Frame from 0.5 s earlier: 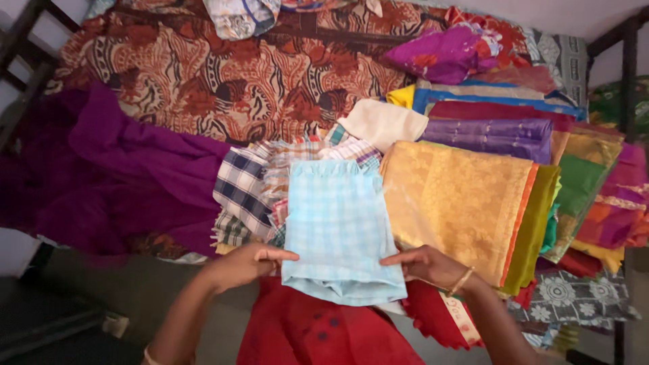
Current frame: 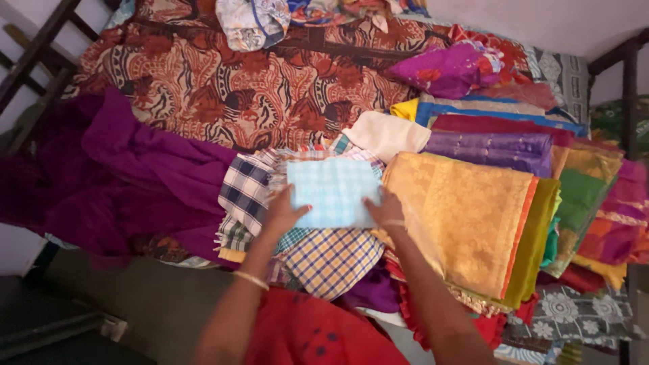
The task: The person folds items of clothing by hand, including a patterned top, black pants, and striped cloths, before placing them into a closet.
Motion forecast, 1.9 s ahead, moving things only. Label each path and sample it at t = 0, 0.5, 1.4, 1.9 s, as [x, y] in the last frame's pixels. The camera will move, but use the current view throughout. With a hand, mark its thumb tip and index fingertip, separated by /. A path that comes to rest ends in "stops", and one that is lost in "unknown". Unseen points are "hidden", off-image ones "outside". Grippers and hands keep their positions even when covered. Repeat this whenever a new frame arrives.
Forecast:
light blue checked fringed cloth: [334, 194] [305, 183] outside outside
left hand: [311, 206]/[291, 183] [289, 204]/[284, 190] outside outside
right hand: [364, 199]/[382, 186] [319, 216]/[315, 201] outside outside

